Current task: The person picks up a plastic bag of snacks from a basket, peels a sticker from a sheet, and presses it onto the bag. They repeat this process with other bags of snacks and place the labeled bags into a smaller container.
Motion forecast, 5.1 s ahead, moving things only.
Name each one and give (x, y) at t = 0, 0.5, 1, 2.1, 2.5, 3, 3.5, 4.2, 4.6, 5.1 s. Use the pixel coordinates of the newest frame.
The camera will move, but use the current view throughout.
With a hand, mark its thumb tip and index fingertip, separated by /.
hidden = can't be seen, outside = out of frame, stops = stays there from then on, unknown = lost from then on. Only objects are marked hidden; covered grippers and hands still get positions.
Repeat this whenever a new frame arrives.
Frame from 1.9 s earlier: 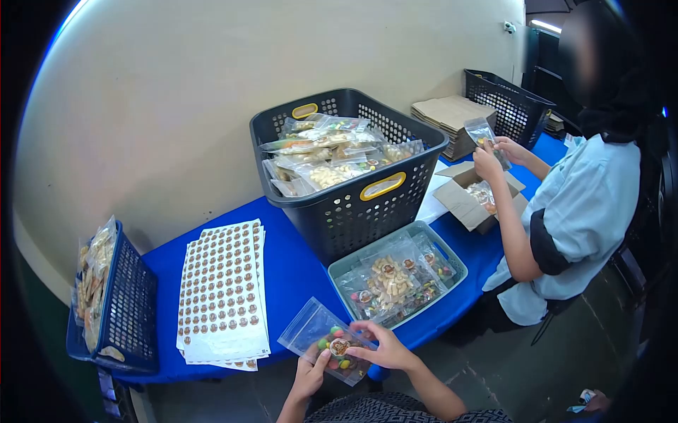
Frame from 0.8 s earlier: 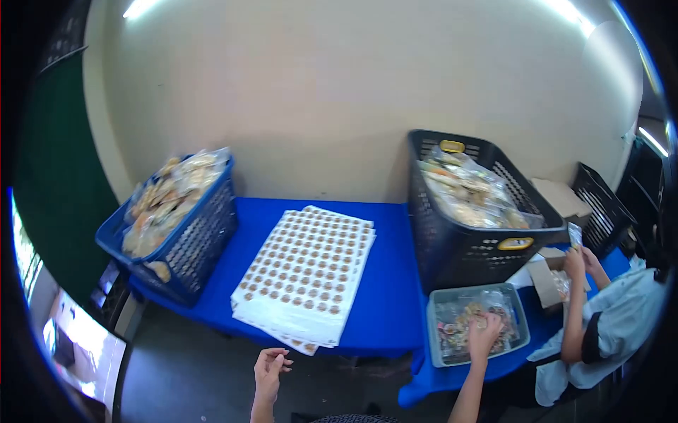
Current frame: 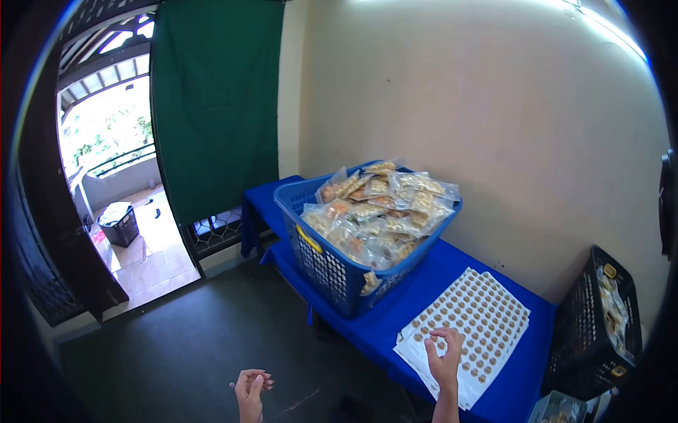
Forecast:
clear bag of orange snack balls: (338, 209) (338, 209) (338, 209) (340, 197) (351, 242) outside outside (423, 294) (422, 292) (429, 301)
round brown label sticker: hidden hidden hidden hidden hidden hidden hidden (429, 339) (435, 335) (445, 331)
left hand: (259, 377)/(262, 374) (253, 274)/(256, 272) (281, 190)/(281, 187) (322, 194)/(353, 192) (336, 229)/(372, 237) (318, 413)/outside outside (412, 274)/(431, 285) (411, 271)/(431, 285) (424, 279)/(440, 299)
right hand: (428, 343)/(434, 336) (393, 230)/(396, 221) (369, 200)/(368, 190) (373, 272)/(378, 265) (367, 346)/(378, 340) outside outside (422, 339)/(429, 337) (424, 337)/(431, 334) (450, 331)/(454, 331)

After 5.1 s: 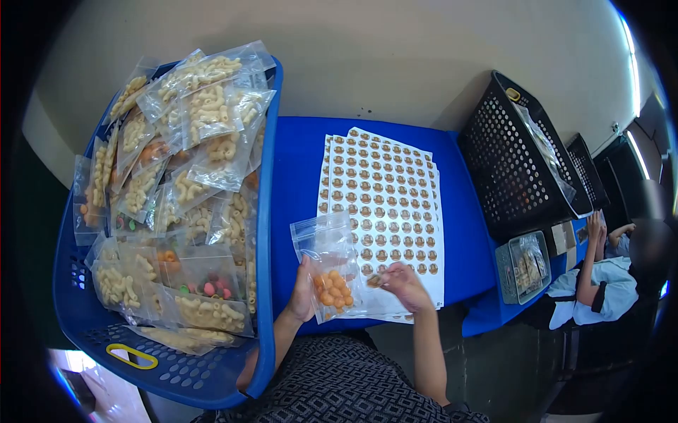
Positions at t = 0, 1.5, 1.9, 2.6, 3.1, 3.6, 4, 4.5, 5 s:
clear bag of orange snack balls: (329, 273) (519, 318) (536, 312) (544, 272) (550, 272) (551, 301) (546, 316) (528, 338) (495, 352)
round brown label sticker: (374, 280) (518, 321) (534, 314) (544, 272) (549, 273) (552, 304) (547, 319) (528, 339) (497, 353)
left hand: (301, 255)/(342, 255) (523, 320)/(518, 312) (542, 312)/(538, 305) (544, 272)/(537, 278) (553, 277)/(547, 272) (557, 307)/(553, 287) (552, 305)/(551, 302) (528, 326)/(525, 325) (491, 344)/(484, 349)
right hand: (382, 280)/(385, 272) (521, 318)/(513, 326) (535, 310)/(527, 320) (547, 273)/(540, 277) (549, 275)/(545, 271) (549, 305)/(544, 305) (540, 324)/(536, 319) (534, 323)/(528, 319) (499, 335)/(500, 333)

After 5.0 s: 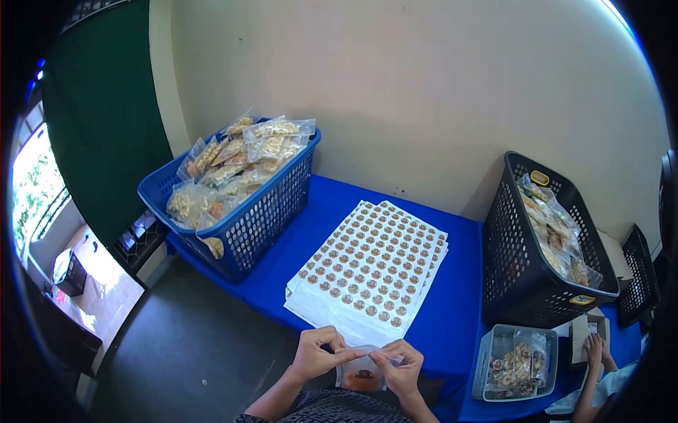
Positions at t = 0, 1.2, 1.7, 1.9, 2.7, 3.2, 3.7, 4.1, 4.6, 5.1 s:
clear bag of orange snack balls: (361, 372) (407, 384) (406, 378) (416, 363) (474, 359) (491, 358) (581, 368) (583, 345) (607, 281) hidden
round brown label sticker: (363, 375) hidden hidden hidden (471, 365) (486, 361) (548, 356) (581, 348) hidden hidden
left hand: (357, 355)/(347, 354) (394, 368)/(395, 365) (399, 372)/(381, 362) (451, 396)/(404, 342) (467, 364)/(462, 355) (483, 361)/(476, 359) (485, 364)/(484, 348) (475, 353)/(469, 338) (449, 365)/(442, 350) (384, 382)/(356, 353)
right hand: (374, 356)/(377, 354) (407, 364)/(408, 341) (429, 363)/(421, 358) (458, 373)/(425, 359) (505, 344)/(489, 340) (491, 360)/(486, 357) (549, 375)/(551, 364) (575, 360)/(577, 354) (605, 319)/(608, 296) (480, 360)/(485, 331)

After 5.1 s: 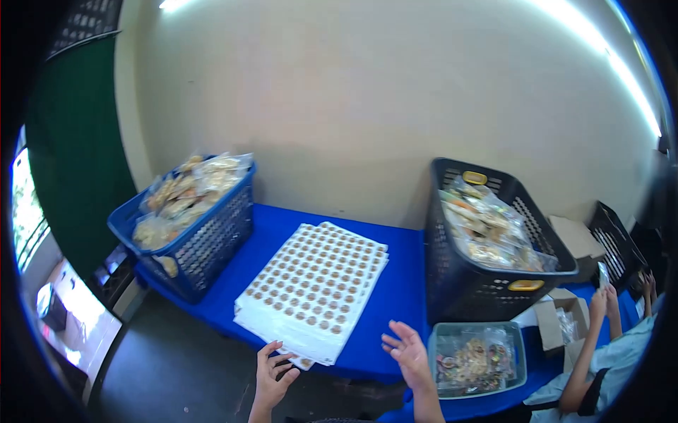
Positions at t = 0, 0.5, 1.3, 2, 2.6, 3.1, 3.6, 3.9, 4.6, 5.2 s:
clear bag of orange snack balls: (152, 198) (152, 198) (152, 198) (152, 198) (144, 177) (98, 206) (135, 257) (170, 274) (206, 272) (224, 282)
round brown label sticker: hidden hidden hidden hidden hidden hidden (304, 317) (304, 317) (333, 323) (334, 327)
left hand: (298, 371)/(274, 345) (176, 384)/(147, 349) (101, 312)/(92, 301) (117, 204)/(116, 205) (129, 174)/(129, 165) (86, 198)/(88, 177) (126, 230)/(136, 227) (158, 247)/(172, 248) (202, 251)/(209, 251) (215, 272)/(221, 257)
right hand: (393, 352)/(400, 325) (234, 358)/(237, 341) (198, 246)/(203, 239) (201, 234)/(205, 231) (167, 270)/(170, 267) (197, 293)/(199, 292) (299, 317)/(304, 312) (332, 326)/(339, 322) (340, 327)/(342, 327) (342, 329)/(343, 330)

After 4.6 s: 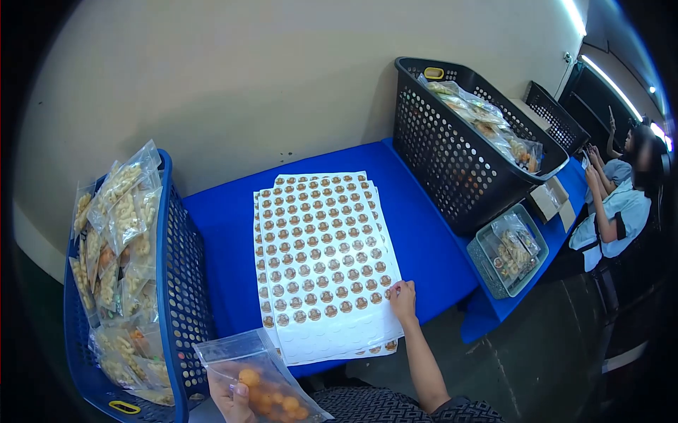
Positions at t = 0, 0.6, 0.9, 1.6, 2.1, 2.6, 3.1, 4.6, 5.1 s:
clear bag of orange snack balls: (262, 386) (268, 360) (260, 363) (249, 361) (260, 356) (336, 315) (409, 321) (396, 361) (434, 360)
round brown label sticker: (390, 293) (390, 295) (390, 295) (391, 294) (396, 297) (419, 305) (453, 352) (416, 389) (437, 381)
left hand: (240, 379)/(238, 361) (265, 370)/(235, 335) (248, 369)/(246, 346) (234, 365)/(237, 345) (254, 370)/(252, 347) (362, 343)/(321, 310) (449, 349)/(397, 322) (403, 388)/(390, 358) (432, 367)/(423, 353)
right hand: (392, 290)/(395, 288) (393, 290)/(394, 289) (392, 289)/(394, 287) (392, 288)/(395, 287) (397, 290)/(396, 291) (420, 290)/(433, 265) (452, 336)/(462, 311) (419, 384)/(457, 367) (437, 376)/(437, 377)

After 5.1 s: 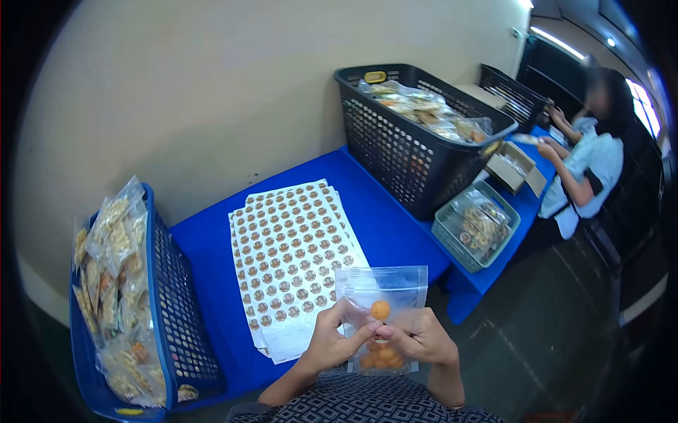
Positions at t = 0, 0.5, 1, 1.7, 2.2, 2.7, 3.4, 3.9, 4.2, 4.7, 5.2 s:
clear bag of orange snack balls: (381, 320) (402, 282) (459, 268) (438, 326) (340, 361) (357, 360) (420, 315) (473, 299) (496, 291) (492, 271) (479, 265)
round brown label sticker: (380, 336) (412, 289) (464, 271) (441, 328) (346, 369) hidden hidden hidden hidden hidden hidden
left hand: (377, 325)/(368, 315) (407, 288)/(405, 291) (465, 276)/(456, 281) (419, 315)/(414, 315) (324, 362)/(322, 353) (349, 370)/(344, 349) (421, 343)/(345, 334) (470, 300)/(459, 309) (481, 288)/(477, 291) (477, 268)/(476, 267) (469, 272)/(459, 261)
right hand: (380, 332)/(386, 337) (418, 299)/(404, 281) (470, 273)/(462, 277) (426, 311)/(415, 306) (335, 349)/(338, 345) (355, 329)/(347, 328) (429, 318)/(425, 310) (471, 290)/(457, 266) (491, 281)/(483, 280) (497, 266)/(496, 260) (490, 250)/(487, 253)

